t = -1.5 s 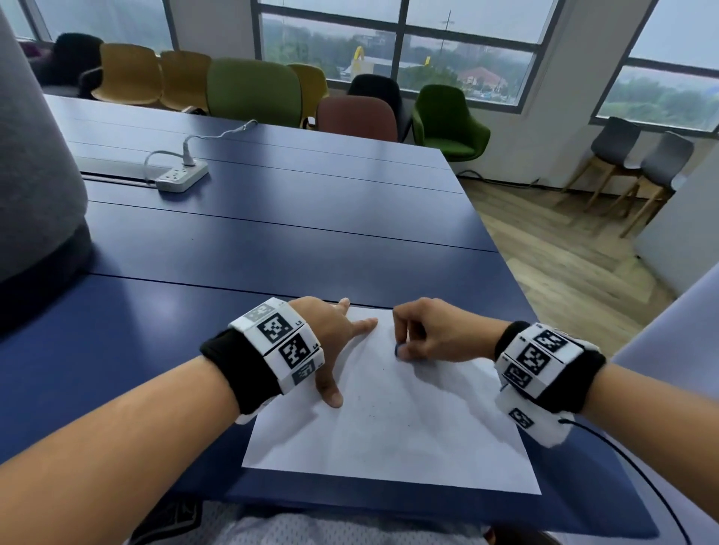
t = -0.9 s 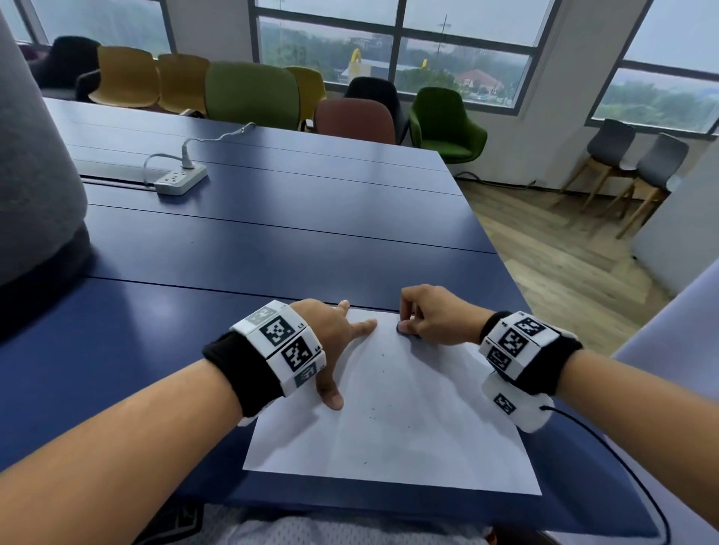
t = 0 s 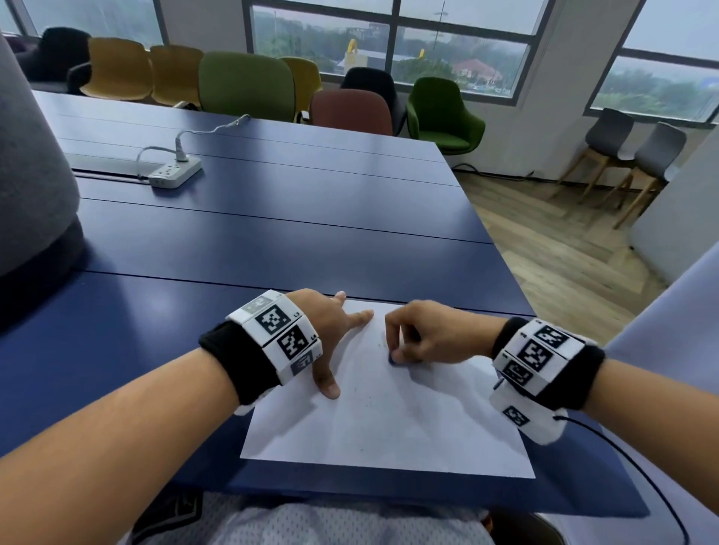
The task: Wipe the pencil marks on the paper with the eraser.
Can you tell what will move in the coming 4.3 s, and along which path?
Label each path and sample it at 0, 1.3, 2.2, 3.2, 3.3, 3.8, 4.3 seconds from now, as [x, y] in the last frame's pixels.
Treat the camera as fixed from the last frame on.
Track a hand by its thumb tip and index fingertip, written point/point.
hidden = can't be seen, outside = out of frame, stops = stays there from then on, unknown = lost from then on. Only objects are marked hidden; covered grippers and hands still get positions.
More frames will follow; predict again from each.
small blue eraser: [393, 358] [415, 408] [378, 365] [413, 412] [419, 400] [470, 433] [480, 448]
left hand: [334, 399]/[373, 307] [332, 401]/[372, 309] [332, 398]/[372, 308] [333, 404]/[373, 310] [334, 402]/[373, 309] [336, 403]/[372, 308] [420, 513]/[456, 416]
right hand: [392, 360]/[398, 354] [413, 404]/[417, 399] [378, 366]/[383, 359] [411, 407]/[419, 400] [416, 397]/[424, 391] [459, 431]/[465, 428] [468, 453]/[478, 456]

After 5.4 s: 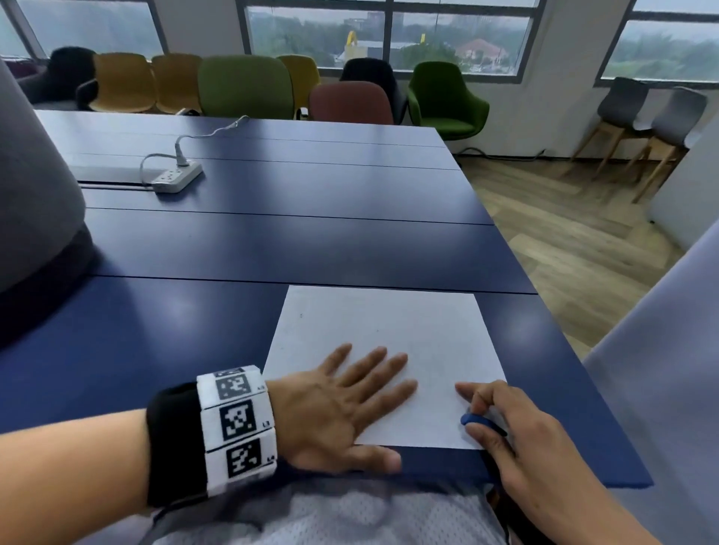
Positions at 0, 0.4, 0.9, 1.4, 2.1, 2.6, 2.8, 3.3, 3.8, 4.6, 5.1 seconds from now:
small blue eraser: [474, 420] [475, 419] [473, 416] [428, 381] [420, 384] [378, 403] [407, 387] [477, 411] [475, 414] stops
left hand: [398, 463]/[413, 379] [427, 495]/[450, 406] [419, 462]/[443, 387] [379, 440]/[423, 345] [381, 441]/[422, 346] [377, 440]/[422, 344] [379, 440]/[421, 343] [379, 440]/[410, 340] [383, 445]/[384, 352] [399, 346]/[369, 289] [401, 373]/[390, 294]
right hand: [465, 431]/[470, 426] [466, 432]/[472, 427] [465, 428]/[469, 421] [422, 380]/[424, 377] [415, 380]/[417, 386] [378, 396]/[382, 404] [404, 379]/[405, 383] [480, 414]/[479, 417] [474, 412]/[476, 413] [467, 403]/[468, 400] [473, 414]/[471, 412]

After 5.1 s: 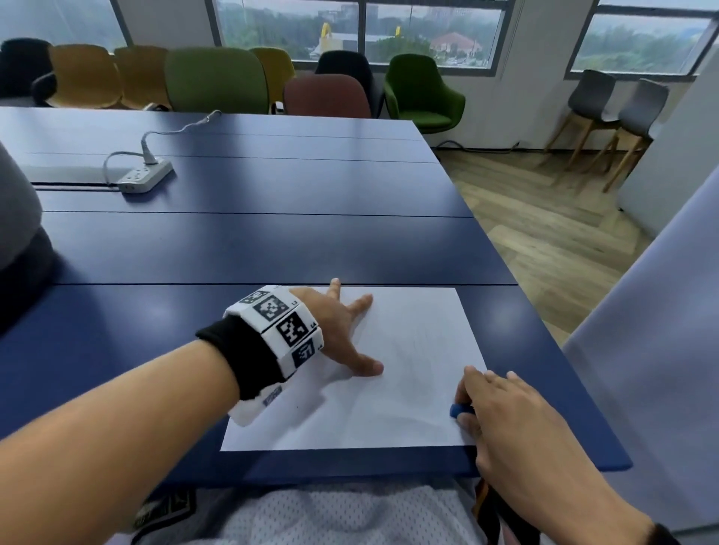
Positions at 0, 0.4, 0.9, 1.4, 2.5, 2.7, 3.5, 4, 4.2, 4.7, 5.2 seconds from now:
small blue eraser: [457, 411] [406, 309] [394, 308] [400, 304] [399, 333] [395, 312] [407, 348] [401, 323] [410, 345] [399, 327] [410, 342]
right hand: [459, 408]/[457, 406] [405, 309]/[408, 305] [388, 304]/[387, 302] [394, 302]/[393, 301] [391, 327]/[389, 326] [391, 312]/[391, 309] [400, 343]/[398, 342] [397, 321]/[396, 318] [403, 342]/[401, 341] [395, 325]/[396, 323] [407, 340]/[405, 338]

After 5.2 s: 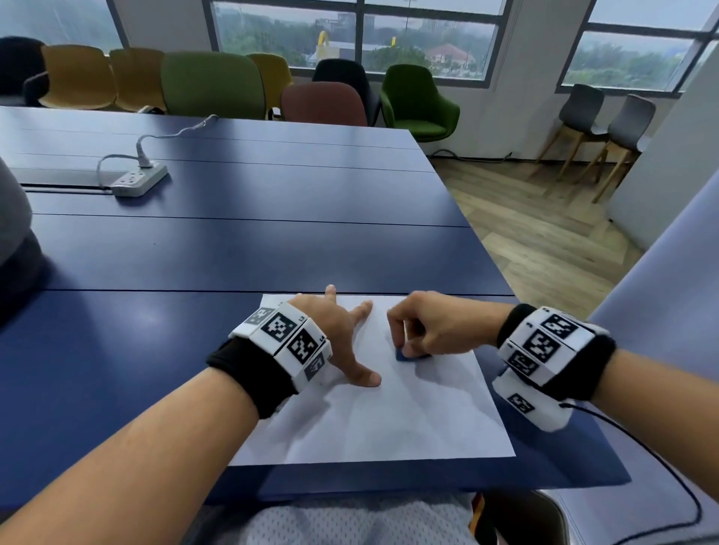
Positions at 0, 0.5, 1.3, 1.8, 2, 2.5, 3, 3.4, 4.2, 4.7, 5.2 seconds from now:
small blue eraser: [408, 355] [403, 339] [404, 314] [396, 322] [392, 306] [400, 348] [393, 362] [414, 406] [418, 377] [417, 377] [411, 315]
right hand: [405, 353]/[403, 351] [397, 333]/[397, 332] [398, 310]/[399, 307] [387, 315]/[388, 312] [388, 305]/[389, 301] [395, 343]/[393, 341] [393, 361]/[393, 360] [413, 399]/[408, 399] [419, 377]/[418, 377] [416, 372]/[411, 372] [406, 311]/[404, 309]

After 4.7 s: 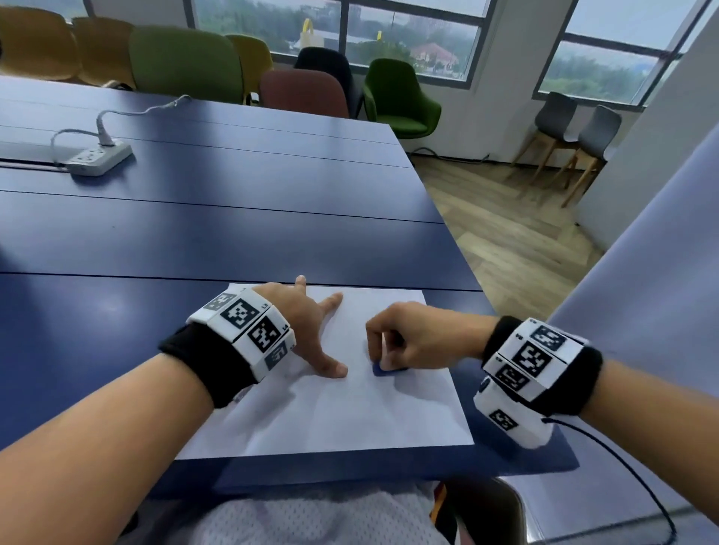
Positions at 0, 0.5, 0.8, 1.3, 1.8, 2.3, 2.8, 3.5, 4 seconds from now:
small blue eraser: [384, 369] [381, 307] [384, 326] [382, 306] [388, 312] [389, 306] [391, 324] [394, 381] [393, 363]
left hand: [353, 374]/[344, 286] [350, 375]/[344, 288] [352, 375]/[344, 287] [352, 373]/[345, 286] [350, 375]/[343, 286] [345, 380]/[366, 298] [345, 380]/[376, 298] stops
right hand: [383, 363]/[379, 363] [376, 303]/[375, 301] [379, 322]/[379, 321] [375, 303]/[376, 297] [383, 309]/[384, 308] [384, 300]/[386, 299] [387, 324]/[389, 321] [397, 377]/[393, 377] [393, 362]/[389, 362]

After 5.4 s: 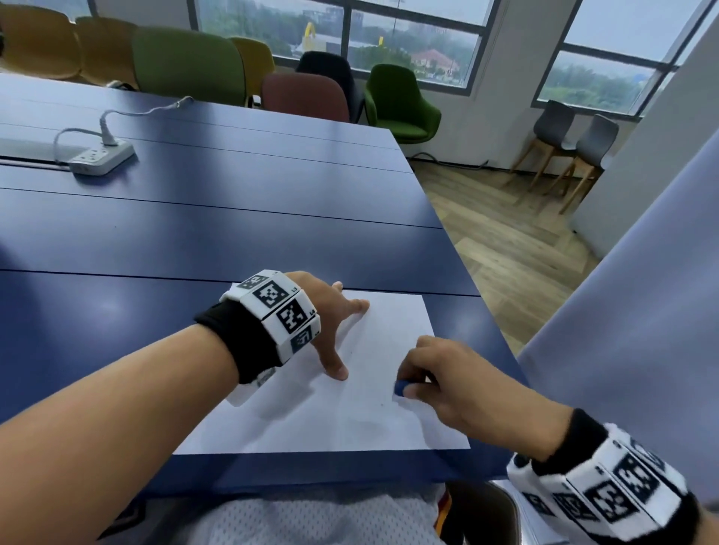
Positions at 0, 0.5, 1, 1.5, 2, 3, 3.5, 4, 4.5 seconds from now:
small blue eraser: [401, 388] [433, 426] [446, 422] [463, 403] [452, 402] [423, 307] [399, 314] [398, 314] [395, 332]
white sheet of paper: [321, 370] [321, 370] [321, 370] [333, 361] [323, 376] stops
left hand: [346, 380]/[368, 298] [389, 452]/[407, 363] [416, 507]/[444, 413] [416, 473]/[408, 380] [384, 375]/[361, 310] [366, 397]/[379, 308] [360, 396]/[388, 300] stops
right hand: [402, 387]/[393, 385] [427, 432]/[416, 423] [439, 427]/[435, 422] [456, 404]/[456, 410] [446, 406]/[451, 412] [421, 306]/[427, 306] [392, 313]/[396, 309] [391, 310]/[392, 308] [390, 329]/[388, 327]

